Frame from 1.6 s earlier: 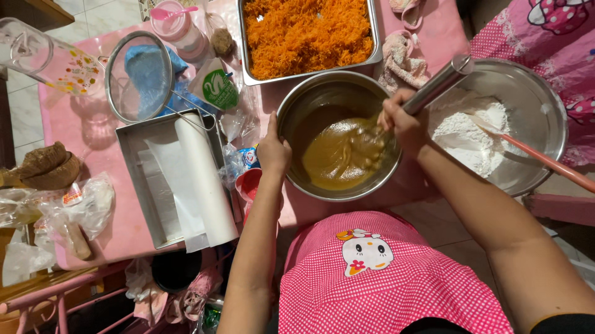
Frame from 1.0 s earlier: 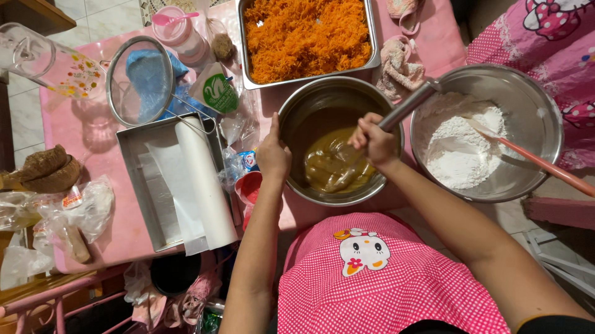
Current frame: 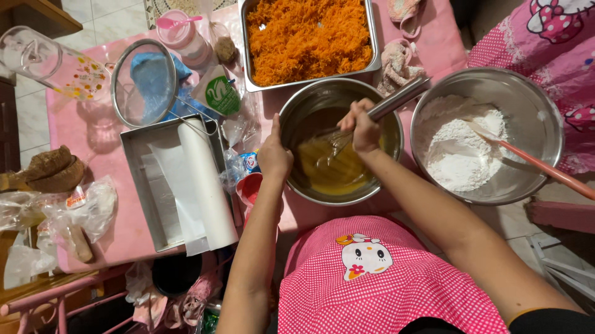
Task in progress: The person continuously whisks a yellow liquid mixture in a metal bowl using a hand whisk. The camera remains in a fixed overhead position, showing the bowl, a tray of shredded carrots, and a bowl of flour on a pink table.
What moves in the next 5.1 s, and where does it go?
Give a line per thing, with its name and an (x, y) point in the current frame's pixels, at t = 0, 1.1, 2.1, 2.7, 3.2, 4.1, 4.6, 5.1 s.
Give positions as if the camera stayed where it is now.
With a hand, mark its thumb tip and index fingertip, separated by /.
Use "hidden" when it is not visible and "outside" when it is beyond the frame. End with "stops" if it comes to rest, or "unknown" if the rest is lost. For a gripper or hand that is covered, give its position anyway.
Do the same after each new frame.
metal balloon whisk: (368, 118) (424, 132) (367, 120) (395, 93) (401, 120) (392, 95) (376, 118) (382, 100)
left hand: (283, 150)/(275, 115) (283, 146)/(276, 116) (284, 161)/(272, 128) stops
right hand: (354, 102)/(353, 116) (413, 115)/(412, 130) (349, 107)/(351, 122) (387, 78)/(385, 88) (386, 108)/(389, 119) (394, 75)/(392, 79) (352, 114)/(360, 127) (379, 78)/(366, 99)

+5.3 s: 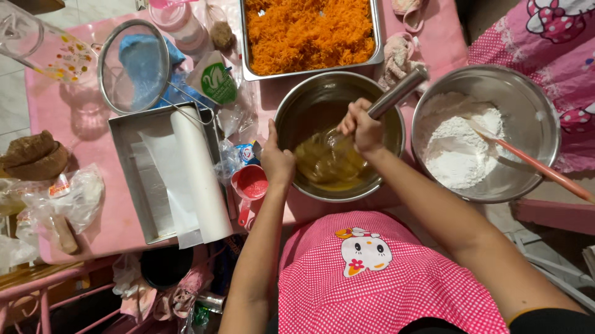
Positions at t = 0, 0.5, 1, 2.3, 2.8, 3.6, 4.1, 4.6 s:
metal balloon whisk: (368, 115) (444, 95) (410, 93) (376, 95) (416, 103) (390, 90) (394, 122) (394, 102)
right hand: (349, 103)/(352, 119) (426, 79)/(433, 92) (404, 71)/(400, 87) (367, 78)/(366, 91) (397, 92)/(400, 107) (393, 69)/(391, 75) (377, 113)/(381, 124) (391, 83)/(386, 94)

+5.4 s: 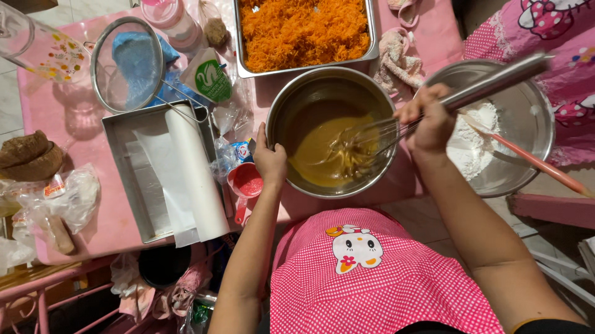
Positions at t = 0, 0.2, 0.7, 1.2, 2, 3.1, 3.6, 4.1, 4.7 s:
metal balloon whisk: (434, 109) (443, 102) (402, 100) (377, 129) (367, 118) (358, 99) (411, 87) (363, 114) (453, 87)
right hand: (424, 88)/(424, 102) (439, 75)/(437, 91) (403, 79)/(397, 90) (353, 120)/(357, 134) (349, 107)/(351, 120) (340, 87)/(342, 100) (392, 81)/(399, 92) (343, 103)/(346, 117) (444, 68)/(447, 79)

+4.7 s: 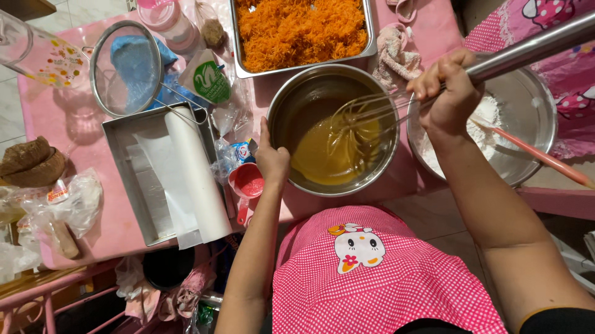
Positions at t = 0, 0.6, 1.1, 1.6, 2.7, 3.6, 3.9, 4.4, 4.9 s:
metal balloon whisk: (451, 82) (350, 89) (415, 71) (359, 97) (415, 95) (368, 90) (376, 106) (373, 93) (428, 80)
right hand: (442, 62)/(445, 74) (338, 69)/(343, 85) (400, 56)/(402, 72) (341, 87)/(346, 102) (402, 80)/(408, 95) (366, 69)/(364, 81) (354, 98)/(359, 109) (362, 77)/(363, 91) (412, 62)/(416, 76)

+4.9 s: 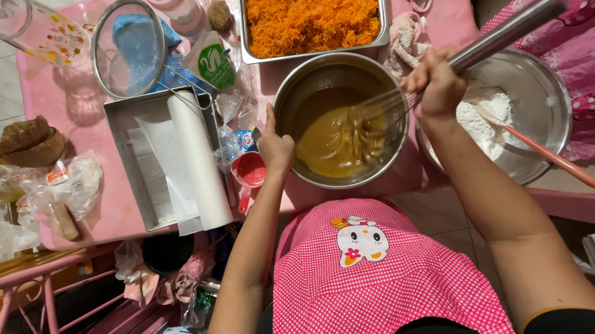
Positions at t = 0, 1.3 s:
metal balloon whisk: (443, 72) (373, 74)
right hand: (428, 52)/(432, 68) (369, 53)/(365, 68)

